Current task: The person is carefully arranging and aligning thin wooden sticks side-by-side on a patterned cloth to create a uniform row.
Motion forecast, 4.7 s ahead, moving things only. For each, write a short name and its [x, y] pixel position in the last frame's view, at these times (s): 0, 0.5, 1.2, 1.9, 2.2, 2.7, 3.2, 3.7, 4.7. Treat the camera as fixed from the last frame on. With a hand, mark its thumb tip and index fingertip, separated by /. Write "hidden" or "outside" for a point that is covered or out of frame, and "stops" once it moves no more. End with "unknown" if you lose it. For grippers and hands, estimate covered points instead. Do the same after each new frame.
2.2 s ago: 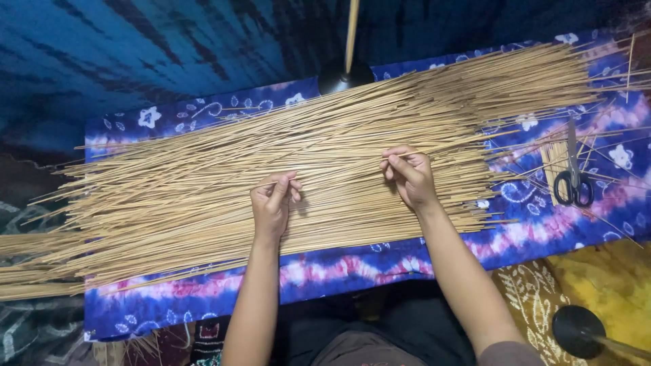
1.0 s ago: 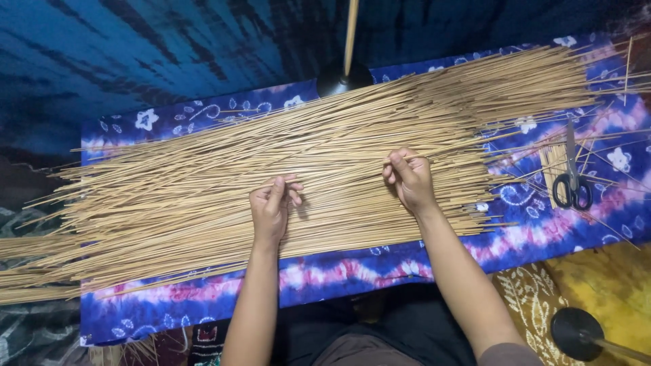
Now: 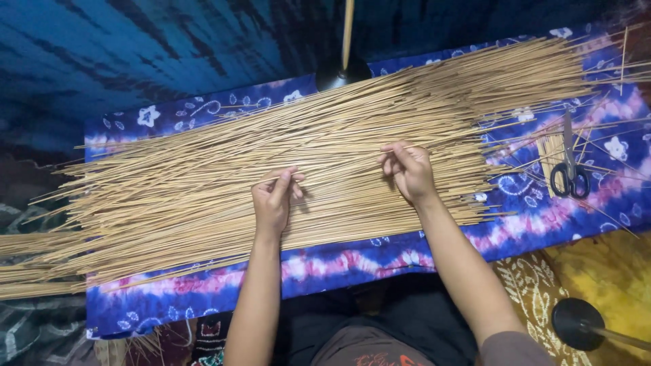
thin wooden stick: [387, 153] [388, 159] [388, 154] [392, 159] [390, 156] [388, 150] [389, 151] [387, 152] [402, 151]
right hand: [398, 145]/[384, 148] [392, 147]/[385, 157] [409, 143]/[394, 148] [395, 149]/[381, 154] [393, 149]/[380, 150] [414, 137]/[395, 141] [410, 141]/[390, 143] [405, 143]/[388, 147] [399, 150]/[388, 144]

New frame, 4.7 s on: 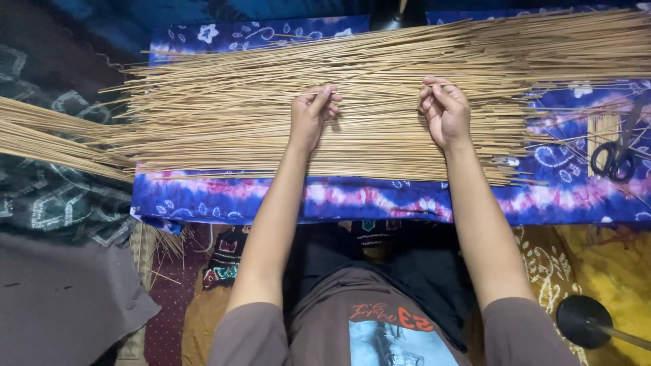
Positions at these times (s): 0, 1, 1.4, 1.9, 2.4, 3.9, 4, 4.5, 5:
thin wooden stick: [439, 85] [438, 79] [430, 76] [430, 76] [432, 73] [431, 75] [427, 70] [428, 71] [427, 79]
left hand: [327, 88]/[334, 89] [328, 83]/[337, 87] [330, 80]/[336, 79] [328, 78]/[335, 78] [334, 80]/[342, 80] [339, 81]/[344, 80] [324, 74]/[331, 72] [323, 74]/[331, 74] [324, 74]/[333, 78]
right hand: [437, 85]/[427, 79] [444, 71]/[434, 75] [444, 69]/[428, 75] [447, 71]/[432, 76] [450, 70]/[431, 74] [441, 73]/[425, 75] [455, 69]/[439, 69] [456, 68]/[439, 69] [439, 77]/[424, 80]

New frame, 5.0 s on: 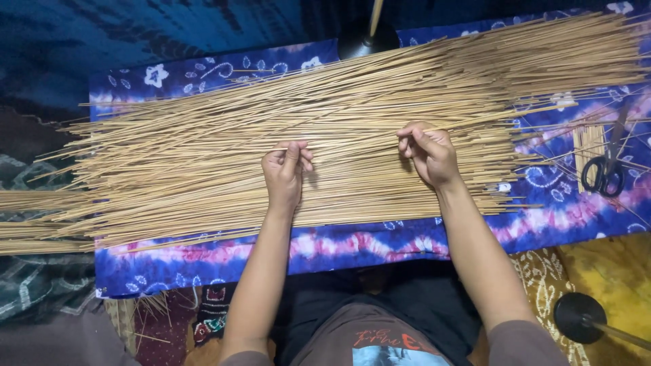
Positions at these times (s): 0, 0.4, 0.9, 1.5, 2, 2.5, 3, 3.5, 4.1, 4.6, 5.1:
left hand: [294, 142]/[305, 143] [288, 141]/[302, 148] [285, 143]/[305, 144] [282, 142]/[305, 147] [296, 144]/[308, 142] [289, 140]/[300, 145] [278, 141]/[297, 150] [293, 149]/[306, 144] [296, 145]/[307, 140] [307, 144]/[310, 142] [292, 142]/[310, 157]

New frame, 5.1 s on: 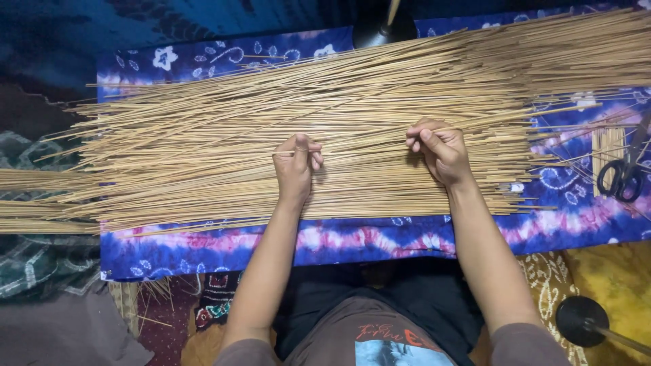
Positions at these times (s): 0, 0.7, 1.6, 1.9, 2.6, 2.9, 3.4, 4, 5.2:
left hand: [302, 133]/[319, 149] [311, 135]/[325, 142] [295, 133]/[308, 133] [303, 133]/[311, 133] [324, 142]/[328, 144] [317, 137]/[324, 138] [322, 142]/[322, 149] [313, 140]/[320, 151] [317, 139]/[324, 138]
right hand: [423, 131]/[410, 131] [423, 132]/[412, 132] [452, 114]/[439, 111] [456, 111]/[441, 109] [419, 129]/[409, 133] [430, 122]/[418, 123] [423, 129]/[411, 130] [421, 131]/[409, 132] [429, 127]/[415, 128]

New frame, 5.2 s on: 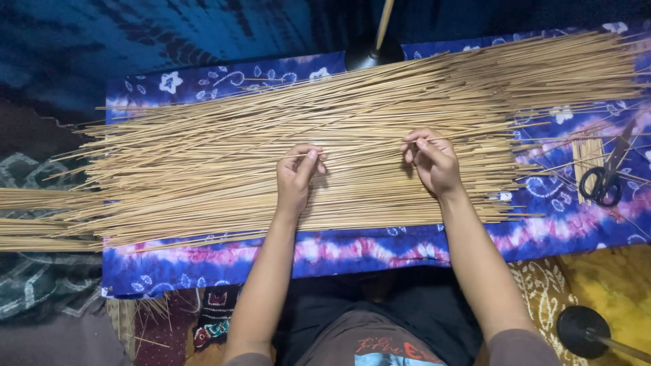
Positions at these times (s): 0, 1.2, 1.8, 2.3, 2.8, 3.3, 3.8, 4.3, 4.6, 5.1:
right hand: [421, 139]/[408, 139] [423, 138]/[411, 137] [418, 143]/[404, 141] [410, 146]/[399, 146] [423, 137]/[409, 135] [427, 135]/[415, 134] [419, 137]/[407, 138] stops

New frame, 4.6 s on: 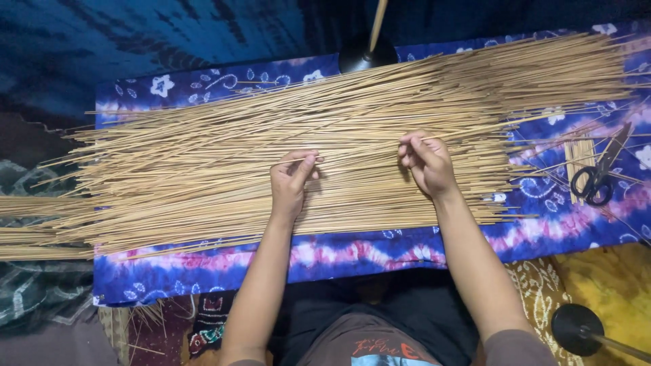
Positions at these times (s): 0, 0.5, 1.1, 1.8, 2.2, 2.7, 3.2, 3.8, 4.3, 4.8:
left hand: [313, 157]/[316, 153] [313, 158]/[316, 155] [314, 158]/[317, 152] [306, 154]/[311, 149] [314, 158]/[320, 157] [299, 152]/[307, 149] [308, 154]/[314, 150] [306, 155]/[312, 150] [320, 157]/[325, 154] [317, 156]/[322, 152]
right hand: [417, 137]/[404, 139] [416, 138]/[402, 141] [419, 136]/[404, 139] [432, 128]/[415, 126] [411, 138]/[399, 141] [439, 130]/[422, 129] [423, 136]/[407, 137] [432, 130]/[411, 131] [418, 139]/[404, 139] [414, 134]/[401, 140]

